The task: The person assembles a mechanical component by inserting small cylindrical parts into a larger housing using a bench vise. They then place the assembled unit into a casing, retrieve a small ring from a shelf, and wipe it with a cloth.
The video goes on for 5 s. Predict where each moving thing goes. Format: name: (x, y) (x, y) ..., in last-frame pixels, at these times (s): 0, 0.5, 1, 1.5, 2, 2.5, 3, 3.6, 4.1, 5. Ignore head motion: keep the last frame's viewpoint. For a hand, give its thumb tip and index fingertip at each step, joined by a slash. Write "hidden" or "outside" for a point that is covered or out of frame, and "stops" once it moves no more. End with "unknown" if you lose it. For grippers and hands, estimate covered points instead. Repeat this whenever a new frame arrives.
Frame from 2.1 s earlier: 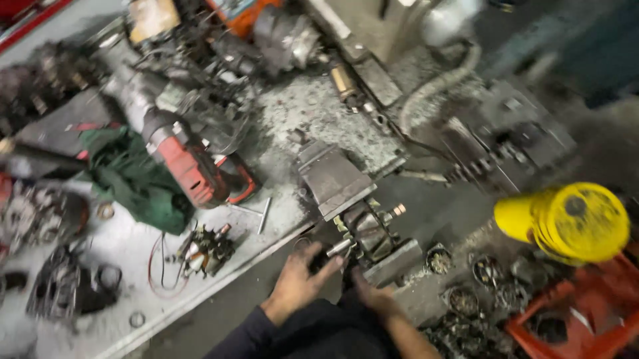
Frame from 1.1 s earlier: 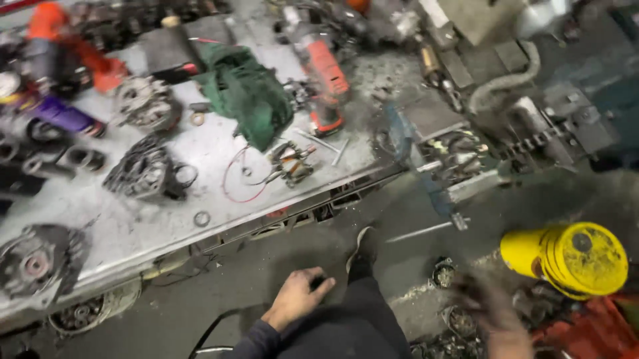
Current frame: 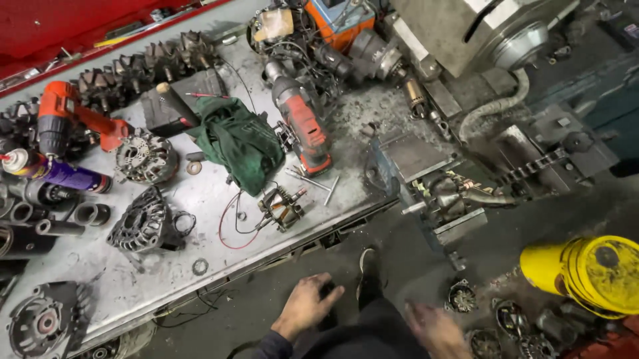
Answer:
green cloth: (238, 143) (257, 143) (194, 121) (284, 265) (283, 262) (183, 157) (165, 224) stops
claw-pole alternator rotor: (444, 196) (444, 196) (444, 196) (444, 196) (444, 196) (444, 196) (438, 234) (424, 236) (336, 298) (187, 292)
steel vise handle: (456, 261) (456, 261) (456, 261) (456, 261) (456, 261) (426, 306) (440, 289) hidden hidden hidden
left hand: (340, 290)/(328, 278) (270, 161)/(243, 160) (153, 140)/(151, 127) (265, 303)/(251, 272) (264, 319)/(249, 290) (261, 202)/(249, 189) (400, 243)/(398, 250) (387, 235)/(409, 238) (302, 315)/(336, 302) (160, 328)/(181, 337)

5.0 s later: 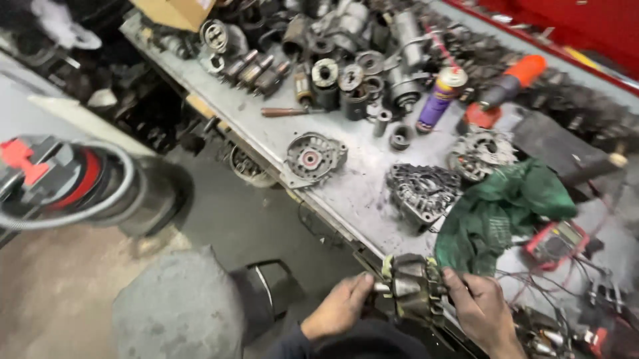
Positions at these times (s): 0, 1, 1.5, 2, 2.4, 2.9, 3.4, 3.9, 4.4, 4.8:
claw-pole alternator rotor: (414, 289) (265, 106) (260, 111) (266, 130) (263, 124) (242, 105) (260, 130) (243, 127) (176, 85) (156, 63)
silver alternator front housing with bearing: (313, 160) (313, 160) (313, 160) (313, 160) (313, 160) (297, 161) (303, 176) (278, 175) (232, 163) (222, 152)
small dark metal ring: hidden hidden (262, 147) (250, 140) (246, 137) hidden hidden hidden hidden hidden
left hand: (370, 279)/(365, 297) (285, 129)/(288, 125) (267, 150)/(270, 149) (257, 143)/(260, 143) (253, 140)/(256, 142) (277, 141)/(276, 140) (287, 142)/(282, 150) (265, 117)/(277, 135) (231, 107)/(262, 129) (247, 128)/(272, 143)
right hand: (445, 270)/(454, 291) (314, 152)/(327, 163) (304, 151)/(318, 166) (318, 160)/(327, 178) (320, 152)/(326, 172) (298, 154)/(313, 165) (313, 168)/(336, 181) (314, 191)/(310, 186) (252, 164)/(277, 172) (189, 138)/(229, 111)

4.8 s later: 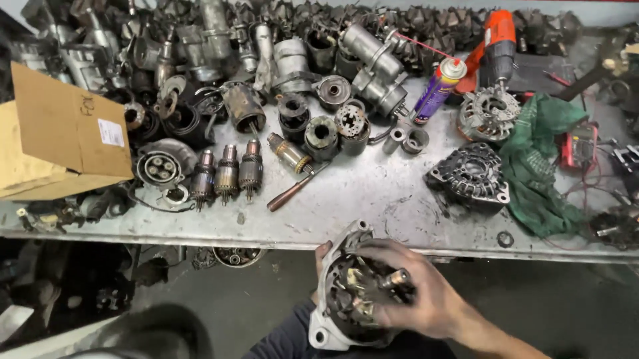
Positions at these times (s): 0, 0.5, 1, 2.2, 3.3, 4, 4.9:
claw-pole alternator rotor: (367, 294) (371, 306) (380, 296) (400, 338) (383, 340) (396, 350) outside
silver alternator front housing with bearing: (347, 289) (341, 290) (346, 292) (364, 316) (348, 316) (364, 315) outside
left hand: (329, 240)/(365, 234) (330, 243)/(367, 236) (334, 239)/(375, 236) (360, 266)/(404, 267) (344, 265)/(394, 268) (358, 272)/(398, 271) outside
right hand: (376, 323)/(360, 249) (383, 301)/(361, 285) (390, 276)/(371, 268) (424, 331)/(399, 310) (404, 338)/(382, 315) (418, 348)/(398, 324) outside

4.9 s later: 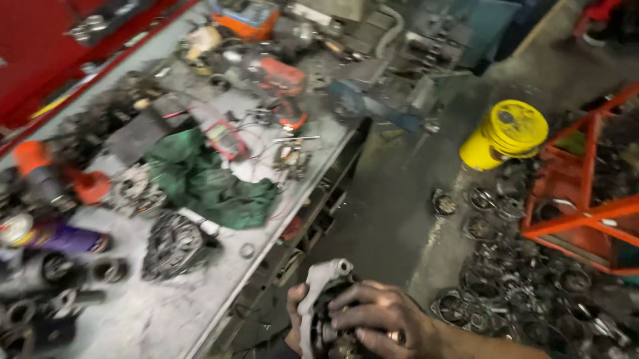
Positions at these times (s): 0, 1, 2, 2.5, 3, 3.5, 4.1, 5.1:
claw-pole alternator rotor: (351, 334) (417, 233) (461, 115) (431, 112) (422, 106) (392, 166) (458, 78) (428, 27)
silver alternator front housing with bearing: (321, 304) (393, 208) (438, 102) (427, 110) (419, 105) (389, 164) (447, 81) (424, 29)
left hand: (301, 279)/(343, 276) (381, 193)/(419, 206) (414, 99)/(441, 113) (395, 86)/(430, 90) (383, 87)/(407, 82) (357, 155)/(374, 150) (407, 52)/(424, 69) (403, 16)/(381, 38)
right hand: (361, 336)/(338, 326) (432, 214)/(416, 202) (469, 86)/(452, 91) (481, 75)/(469, 49) (480, 63)/(470, 48) (480, 61)/(469, 42) (477, 51)/(458, 65) outside/(427, 5)

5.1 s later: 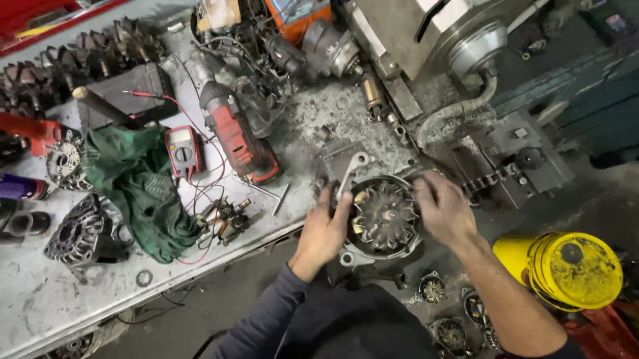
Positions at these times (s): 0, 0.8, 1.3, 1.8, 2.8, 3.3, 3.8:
claw-pole alternator rotor: (384, 216) (400, 166) (404, 154) (406, 150) outside outside outside
silver alternator front housing with bearing: (377, 214) (395, 165) (400, 153) (402, 150) outside outside outside
left hand: (348, 192)/(330, 182) (358, 176)/(344, 160) (369, 169)/(354, 156) (385, 162)/(358, 158) outside outside outside
right hand: (417, 183)/(415, 175) (416, 122)/(422, 126) (416, 112)/(415, 119) (421, 112)/(414, 119) outside outside outside

